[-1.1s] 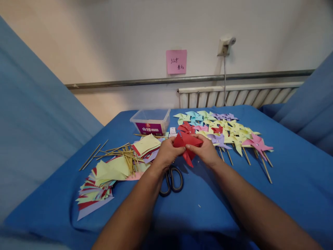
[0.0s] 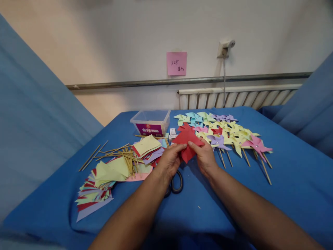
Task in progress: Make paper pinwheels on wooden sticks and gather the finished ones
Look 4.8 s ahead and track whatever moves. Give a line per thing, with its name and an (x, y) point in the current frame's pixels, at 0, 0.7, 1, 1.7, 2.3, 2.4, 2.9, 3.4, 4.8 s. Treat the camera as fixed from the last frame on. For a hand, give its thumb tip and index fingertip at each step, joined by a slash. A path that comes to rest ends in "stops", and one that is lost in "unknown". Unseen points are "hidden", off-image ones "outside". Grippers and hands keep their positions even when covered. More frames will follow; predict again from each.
red paper pinwheel: (187, 142) (180, 140) (180, 139) (181, 138) (182, 139) (182, 139) (182, 140) (185, 140) (188, 142)
left hand: (189, 145)/(185, 144) (178, 142)/(178, 136) (178, 142)/(178, 136) (183, 142)/(180, 143) (187, 144)/(184, 143) (187, 144)/(185, 143) (188, 145)/(185, 144) (186, 146)/(183, 146) (187, 143)/(185, 140)
right hand: (190, 142)/(192, 139) (186, 151)/(184, 140) (186, 151)/(181, 148) (185, 149)/(185, 148) (190, 146)/(191, 149) (189, 146)/(191, 149) (189, 146)/(191, 150) (191, 141)/(194, 135) (191, 141)/(193, 135)

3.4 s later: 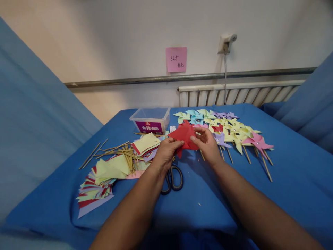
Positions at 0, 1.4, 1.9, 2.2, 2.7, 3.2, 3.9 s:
left hand: (186, 143)/(183, 143) (187, 141)/(185, 138) (178, 138)/(177, 133) (181, 139)/(179, 135) (186, 141)/(184, 139) stops
right hand: (191, 138)/(194, 132) (191, 138)/(193, 132) (187, 148)/(183, 142) (185, 146)/(186, 145) (187, 141)/(192, 146) stops

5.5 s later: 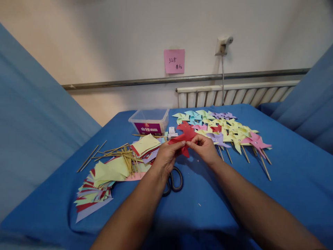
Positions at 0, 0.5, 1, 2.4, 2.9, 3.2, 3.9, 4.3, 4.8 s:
left hand: (187, 142)/(185, 140) (187, 142)/(185, 140) (187, 141)/(185, 138) (189, 146)/(184, 148) (192, 144)/(190, 142) (192, 144)/(191, 144) (179, 139)/(178, 134) (180, 140)/(179, 135) (185, 141)/(183, 139)
right hand: (187, 143)/(192, 146) (186, 143)/(191, 147) (187, 142)/(191, 146) (187, 141)/(191, 136) (192, 138)/(197, 137) (191, 139)/(197, 138) (190, 144)/(188, 134) (185, 148)/(184, 144) (188, 144)/(189, 148)

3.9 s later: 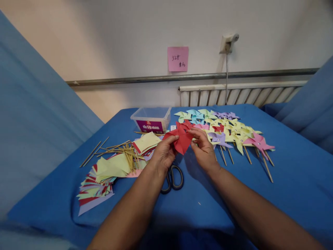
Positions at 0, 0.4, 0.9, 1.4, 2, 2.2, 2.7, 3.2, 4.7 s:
red paper pinwheel: (182, 138) (181, 137) (184, 138) (186, 138) (186, 138) (187, 138) (186, 140) (187, 139) (166, 136)
left hand: (181, 137)/(180, 133) (181, 138)/(180, 133) (186, 140)/(184, 137) (188, 141)/(186, 138) (189, 141)/(187, 139) (189, 141)/(187, 138) (190, 144)/(188, 141) (189, 143)/(182, 146) (167, 136)/(165, 136)
right hand: (191, 143)/(189, 132) (187, 146)/(185, 142) (189, 143)/(190, 146) (190, 142)/(192, 145) (189, 142)/(192, 146) (189, 142)/(192, 146) (189, 141)/(193, 134) (188, 140)/(192, 137) (178, 144)/(176, 143)

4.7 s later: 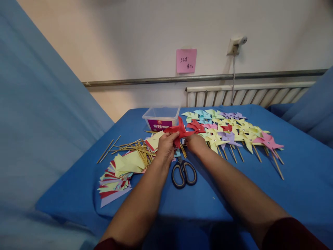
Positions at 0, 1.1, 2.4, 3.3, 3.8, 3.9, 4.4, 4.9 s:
right hand: (188, 142)/(185, 141) (188, 141)/(188, 142) (190, 140)/(189, 142) (192, 152)/(191, 153) (191, 152)/(191, 151) (191, 151)/(190, 151) (192, 154)/(191, 156) (191, 155)/(189, 157)

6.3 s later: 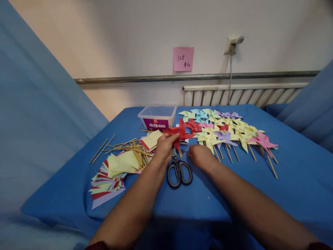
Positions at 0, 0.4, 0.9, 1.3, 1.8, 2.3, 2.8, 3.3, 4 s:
red paper pinwheel: (181, 133) (179, 134) (180, 133) (181, 133) (181, 134) (181, 134) (186, 136) stops
left hand: (181, 134)/(179, 134) (180, 134)/(177, 135) (181, 134)/(178, 136) (181, 134)/(178, 135) (181, 135)/(178, 136) (180, 134)/(178, 136) (188, 138)/(186, 141) stops
right hand: (191, 154)/(191, 154) (191, 153)/(190, 154) (192, 153)/(190, 153) (190, 152)/(189, 153) (191, 152)/(190, 152) (190, 152)/(189, 153) (191, 139)/(190, 141) stops

